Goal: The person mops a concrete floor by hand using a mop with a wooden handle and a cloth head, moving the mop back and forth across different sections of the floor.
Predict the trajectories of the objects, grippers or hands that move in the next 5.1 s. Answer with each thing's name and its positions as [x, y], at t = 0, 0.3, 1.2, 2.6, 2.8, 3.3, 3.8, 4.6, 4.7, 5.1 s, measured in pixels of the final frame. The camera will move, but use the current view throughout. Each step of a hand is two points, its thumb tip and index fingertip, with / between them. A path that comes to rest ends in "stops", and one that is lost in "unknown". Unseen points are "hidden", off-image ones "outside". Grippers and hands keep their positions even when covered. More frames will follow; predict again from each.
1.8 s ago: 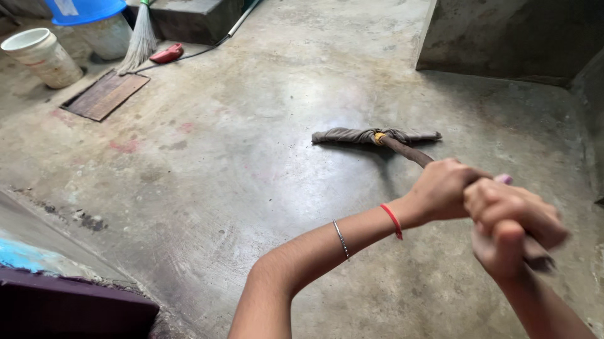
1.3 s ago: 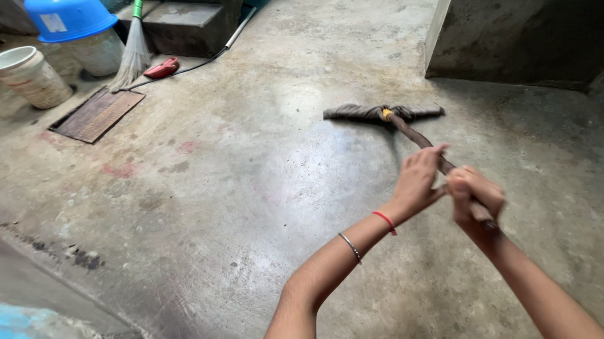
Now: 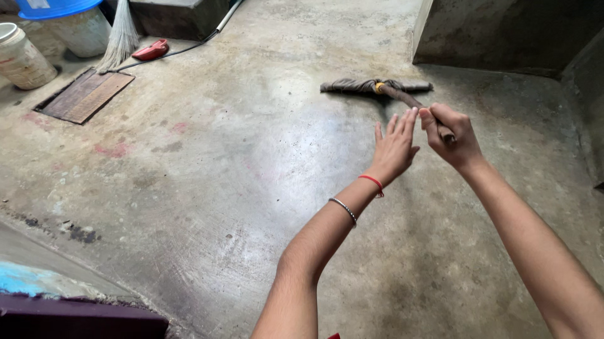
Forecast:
wooden-handled mop with grey cloth head: [392, 92] [396, 105] [396, 95] [385, 118] [374, 107] [367, 95] [434, 161] [437, 95] [439, 99] [468, 147]
left hand: [418, 149]/[414, 108] [436, 145]/[435, 103] [416, 155]/[408, 110] [468, 146]/[472, 129] [434, 142]/[438, 122] [397, 158]/[382, 118] [516, 235]/[523, 205] [412, 162]/[411, 124] [407, 167]/[407, 128] [529, 211]/[541, 175]
right hand: [422, 112]/[426, 126] [424, 134]/[428, 145] [416, 127]/[421, 129] [485, 125]/[488, 125] [439, 140]/[439, 136] [403, 141]/[393, 132] [538, 264]/[526, 250] [449, 137]/[439, 140] [451, 146]/[440, 148] [534, 203]/[517, 195]

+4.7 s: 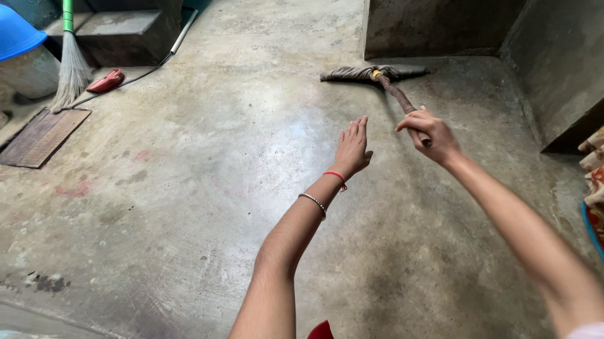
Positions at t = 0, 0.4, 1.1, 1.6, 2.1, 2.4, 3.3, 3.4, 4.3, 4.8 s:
wooden-handled mop with grey cloth head: [388, 85] [418, 127] [429, 116] [427, 75] [467, 115] [471, 107] [476, 93] [484, 108] [467, 75] [509, 106]
left hand: [371, 153]/[365, 116] [481, 177]/[485, 143] [435, 176]/[441, 140] [394, 154]/[381, 130] [516, 172]/[501, 112] [502, 166]/[491, 115] [505, 171]/[509, 116] [536, 184]/[545, 121] [458, 155]/[446, 128] [462, 159]/[458, 127]
right hand: [406, 127]/[396, 131] [479, 169]/[464, 164] [451, 166]/[459, 185] [460, 120]/[459, 110] [576, 152]/[576, 138] [531, 145]/[523, 139] [578, 149]/[573, 129] [602, 161]/outside [517, 135]/[520, 115] outside

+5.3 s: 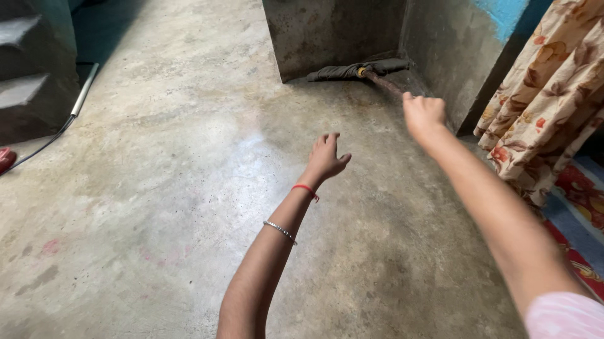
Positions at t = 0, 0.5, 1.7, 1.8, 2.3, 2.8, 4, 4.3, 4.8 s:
wooden-handled mop with grey cloth head: [376, 79] [390, 103] [380, 87] [378, 84] [376, 84] [388, 108] [364, 97] [376, 135] [368, 131]
left hand: [348, 154]/[336, 131] [373, 160]/[360, 132] [406, 169]/[386, 126] [400, 170]/[380, 128] [378, 167]/[354, 130] [441, 167]/[431, 113] [389, 189]/[368, 149] [451, 182]/[450, 129] [452, 159]/[452, 122]
right hand: [417, 109]/[413, 99] [460, 150]/[446, 129] [412, 119]/[410, 114] [408, 113]/[406, 109] [423, 129]/[416, 114] [443, 157]/[452, 141] [404, 141]/[400, 129] [466, 187]/[462, 177] [477, 162]/[475, 154]

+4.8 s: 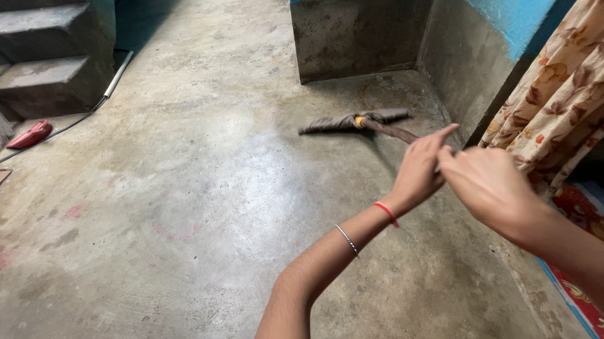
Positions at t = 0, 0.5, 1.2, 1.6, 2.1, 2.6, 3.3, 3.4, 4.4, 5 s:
wooden-handled mop with grey cloth head: [377, 127] [349, 93] [381, 162] [377, 141] [360, 99] [371, 111] [392, 145] [389, 140] [390, 128] [395, 138]
left hand: [452, 159]/[454, 124] [377, 173]/[372, 134] [466, 220]/[466, 187] [437, 189]/[425, 157] [375, 184]/[356, 150] [405, 172]/[388, 126] [479, 163]/[462, 172] [468, 161]/[455, 163] [456, 143]/[432, 159] [453, 187]/[441, 185]
right hand: [474, 162]/[473, 155] [393, 132]/[387, 115] [518, 240]/[486, 198] [456, 197]/[445, 168] [394, 141]/[391, 122] [419, 146]/[417, 134] [470, 183]/[472, 177] [453, 175]/[453, 165] [423, 161]/[412, 173] [432, 198]/[444, 214]

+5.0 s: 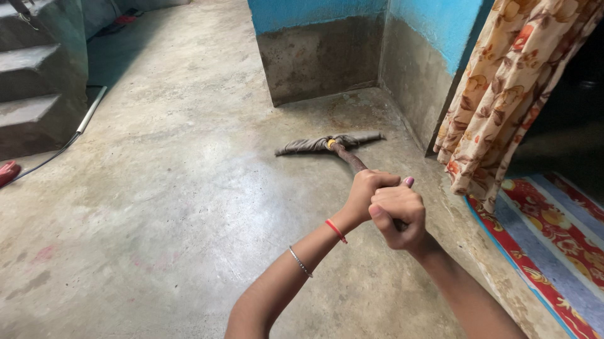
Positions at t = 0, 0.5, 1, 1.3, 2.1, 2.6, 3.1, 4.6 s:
wooden-handled mop with grey cloth head: [343, 153] [330, 127] [358, 165] [370, 178] [352, 124] [347, 137] [334, 139] [254, 134]
left hand: [402, 194]/[393, 193] [380, 163]/[370, 163] [462, 227]/[454, 207] [524, 266]/[516, 242] [402, 149]/[400, 147] [388, 167]/[392, 163] [381, 177]/[388, 180] [297, 193]/[299, 192]
right hand: [375, 205]/[389, 219] [359, 163]/[362, 179] [454, 224]/[449, 253] [496, 284]/[527, 295] [376, 154]/[388, 162] [371, 168]/[381, 175] [334, 173]/[346, 182] [245, 179]/[255, 189]

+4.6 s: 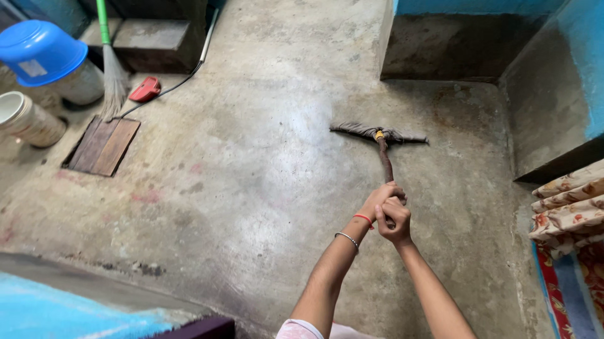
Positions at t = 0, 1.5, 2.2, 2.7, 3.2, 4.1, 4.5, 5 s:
wooden-handled mop with grey cloth head: [384, 151] [338, 182] [316, 165] [295, 195] [286, 151] [286, 212] [276, 199] [263, 176]
left hand: [401, 203]/[402, 201] [374, 231]/[376, 226] [349, 205]/[351, 203] [343, 240]/[345, 233] [322, 211]/[311, 188] [329, 251]/[334, 231] [318, 252]/[322, 228] [297, 244]/[281, 216]
right hand: [379, 206]/[385, 216] [356, 245]/[366, 253] [326, 218]/[335, 225] [322, 256]/[325, 260] [311, 182]/[316, 187] [308, 271]/[316, 272] [299, 268]/[304, 271] [282, 206]/[288, 213]

